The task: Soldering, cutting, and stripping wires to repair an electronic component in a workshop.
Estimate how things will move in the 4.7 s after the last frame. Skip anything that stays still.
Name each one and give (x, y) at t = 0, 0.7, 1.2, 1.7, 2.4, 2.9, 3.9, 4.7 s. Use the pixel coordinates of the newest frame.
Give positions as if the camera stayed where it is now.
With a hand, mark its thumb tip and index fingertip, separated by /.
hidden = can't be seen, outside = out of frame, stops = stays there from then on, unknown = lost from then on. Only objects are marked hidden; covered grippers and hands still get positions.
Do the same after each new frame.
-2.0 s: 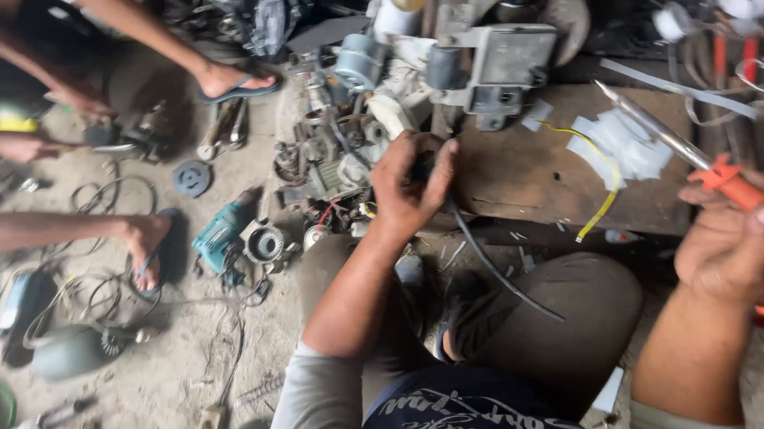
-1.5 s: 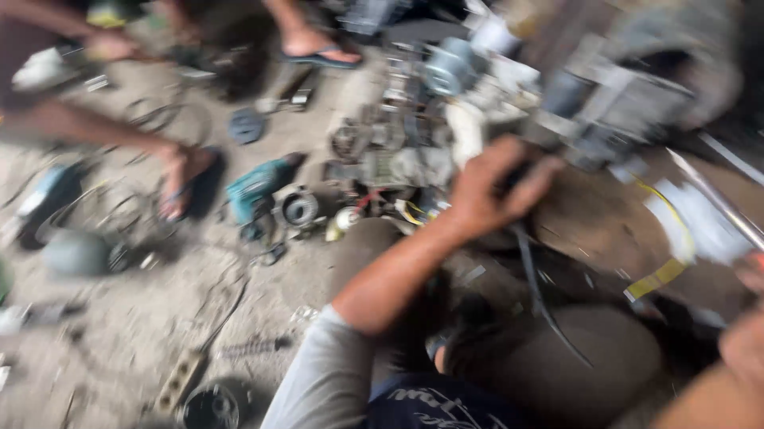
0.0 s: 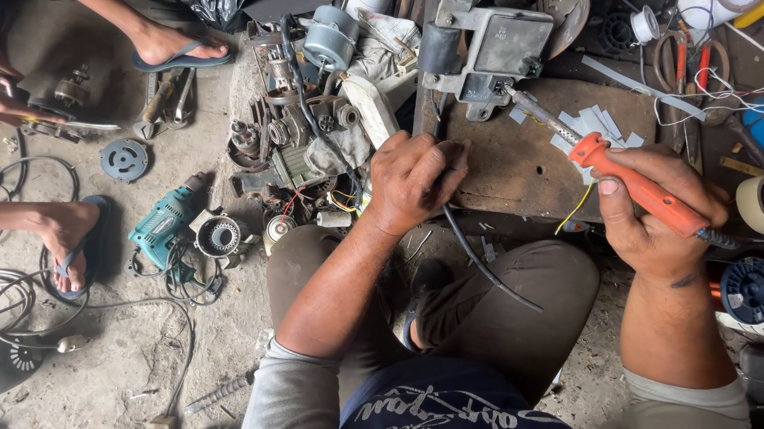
right hand: (607, 177)/(618, 156) (591, 188)/(603, 169) (594, 187)/(605, 168) (596, 184)/(614, 163) (596, 194)/(605, 168) (603, 185)/(622, 162) stops

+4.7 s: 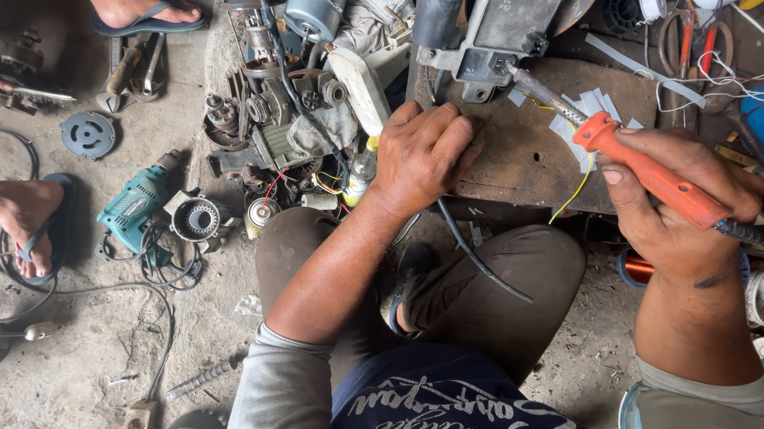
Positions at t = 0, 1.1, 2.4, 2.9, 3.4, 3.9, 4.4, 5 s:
orange-handled soldering iron: (596, 132) (595, 131) (594, 129) (593, 130) (597, 130) (604, 135) (667, 174) (646, 192)
small blue spool of solder wire: hidden hidden hidden hidden (395, 104) (376, 98) (390, 100) (430, 188)
left hand: (478, 127)/(466, 130) (477, 118)/(470, 113) (480, 111)/(467, 110) (476, 106)/(463, 110) (432, 70)/(416, 84) (409, 62)/(397, 74) (381, 43)/(372, 54) (466, 180)/(456, 174)
right hand: (607, 160)/(629, 138) (605, 157)/(630, 137) (605, 156)/(630, 134) (607, 158)/(631, 136) (610, 159)/(639, 133) (618, 167)/(645, 138) (691, 208)/(720, 183) (663, 220)/(677, 200)

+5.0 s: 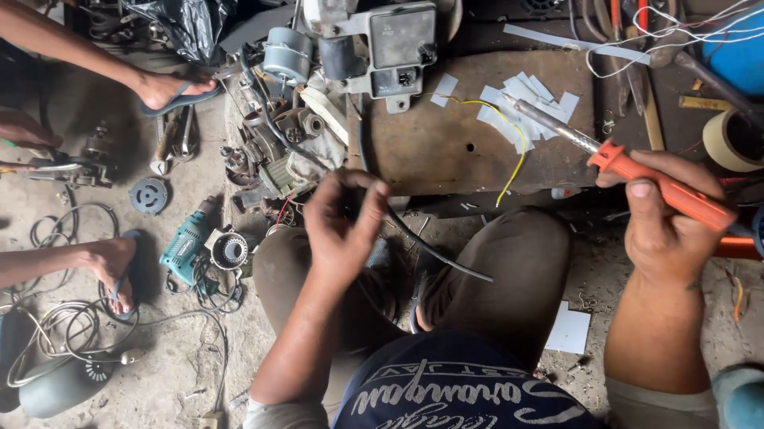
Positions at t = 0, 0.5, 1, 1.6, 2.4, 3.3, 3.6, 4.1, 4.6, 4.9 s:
orange-handled soldering iron: (606, 156) (618, 237) (587, 231) (582, 234) (580, 234) (593, 238) (651, 235) (585, 65) (540, 55) (556, 73)
short yellow wire: (521, 131) (521, 131) (521, 131) (521, 131) (521, 131) (521, 131) (521, 131) (504, 103) (479, 109) (468, 116)
small blue spool of solder wire: (352, 205) (415, 225) hidden hidden hidden hidden hidden hidden hidden hidden
left hand: (384, 190)/(375, 187) (438, 218)/(436, 211) (456, 214)/(456, 206) (449, 216)/(452, 208) (448, 213)/(450, 207) (457, 185)/(475, 162) (466, 154)/(478, 153) (480, 138)/(501, 130) (472, 156)/(488, 151) (468, 179)/(476, 177)
right hand: (632, 183)/(643, 158) (661, 252)/(656, 235) (625, 247)/(622, 232) (621, 247)/(617, 234) (619, 248)/(614, 232) (631, 252)/(627, 237) (703, 251)/(681, 228) (621, 81)/(618, 76) (593, 75)/(560, 75) (588, 100)/(564, 97)

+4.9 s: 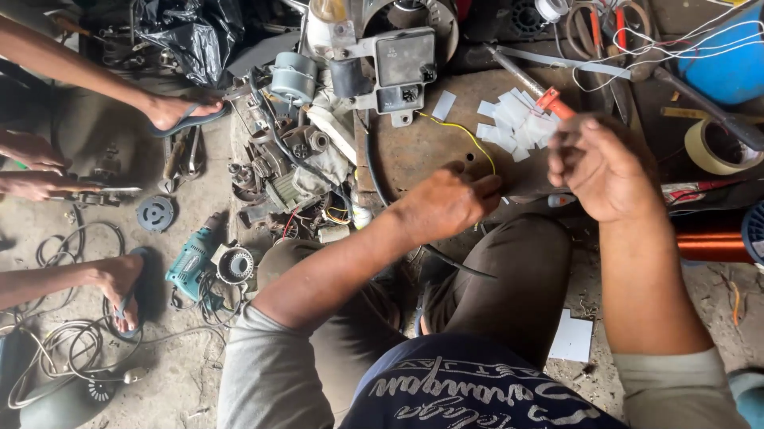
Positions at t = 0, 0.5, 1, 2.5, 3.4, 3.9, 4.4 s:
short yellow wire: (477, 143) (452, 157) (345, 220) (357, 135) (302, 146) (307, 144) hidden
gray ignition coil module with black cable: (389, 70) (383, 74) (389, 88) (391, 161) (331, 186) (340, 178) (392, 156)
left hand: (478, 200)/(486, 198) (467, 212)/(473, 214) (384, 230)/(378, 227) (367, 164)/(361, 144) (313, 182)/(306, 160) (317, 178)/(293, 158) (370, 169)/(342, 146)
right hand: (592, 128)/(569, 125) (434, 101)/(389, 37) (425, 113)/(395, 52) (745, 92)/(749, 93) outside outside unknown

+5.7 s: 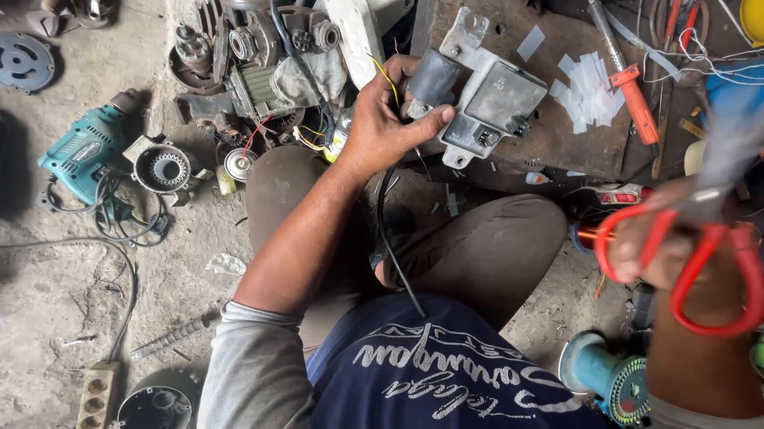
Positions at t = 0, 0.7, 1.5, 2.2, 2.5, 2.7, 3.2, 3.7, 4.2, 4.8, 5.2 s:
gray ignition coil module with black cable: (480, 93) (485, 96) (481, 100) (482, 100) (482, 96) (479, 94) (477, 92) (477, 88) (481, 89) (470, 78) (471, 76)
large red-handled scissors: (698, 220) (567, 189) (566, 153) (556, 157) (574, 175) (552, 168) (577, 147) (548, 163) (634, 167) (550, 194) (544, 185)
left hand: (448, 118)/(433, 79) (445, 120)/(433, 76) (445, 123)/(435, 77) (442, 123)/(429, 77) (444, 120)/(429, 80) (443, 122)/(427, 79) (440, 118)/(425, 77) (438, 112)/(422, 73) (440, 110)/(426, 72) (438, 93)/(416, 73) (439, 91)/(415, 74)
right hand: (683, 245)/(658, 201) (526, 185)/(537, 170) (530, 161)/(519, 151) (521, 165)/(512, 154) (538, 171)/(536, 160) (524, 161)/(529, 163) (548, 155)/(531, 146) (519, 159)/(521, 152) (594, 156)/(581, 145) (522, 179)/(521, 162) (516, 171)/(516, 152)

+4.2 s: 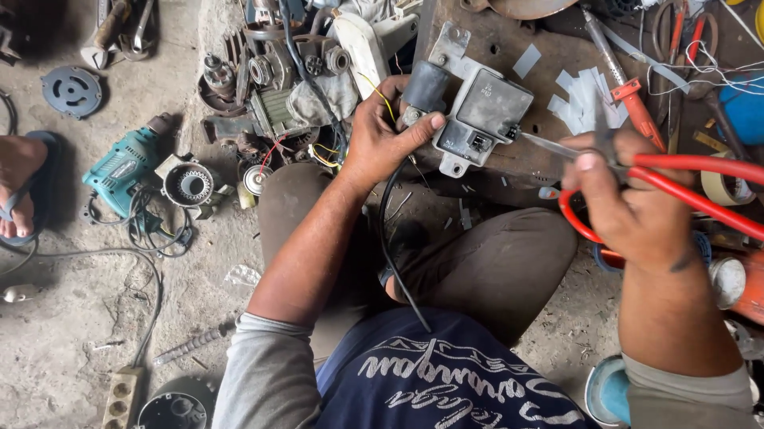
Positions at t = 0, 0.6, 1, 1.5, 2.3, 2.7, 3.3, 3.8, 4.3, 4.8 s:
gray ignition coil module with black cable: (475, 102) (465, 93) stops
large red-handled scissors: (623, 169) (545, 199) (538, 190) (520, 203) (537, 201) (531, 202) (514, 205) (499, 205) stops
left hand: (437, 122)/(424, 89) (434, 107)/(415, 90) stops
right hand: (584, 160)/(571, 150) (517, 185)/(516, 168) (511, 177)/(510, 159) (495, 182)/(504, 171) (510, 180)/(509, 163) (508, 179)/(500, 164) (490, 178)/(491, 166) (479, 178)/(484, 166) (483, 178)/(486, 166) (486, 180)/(487, 162)

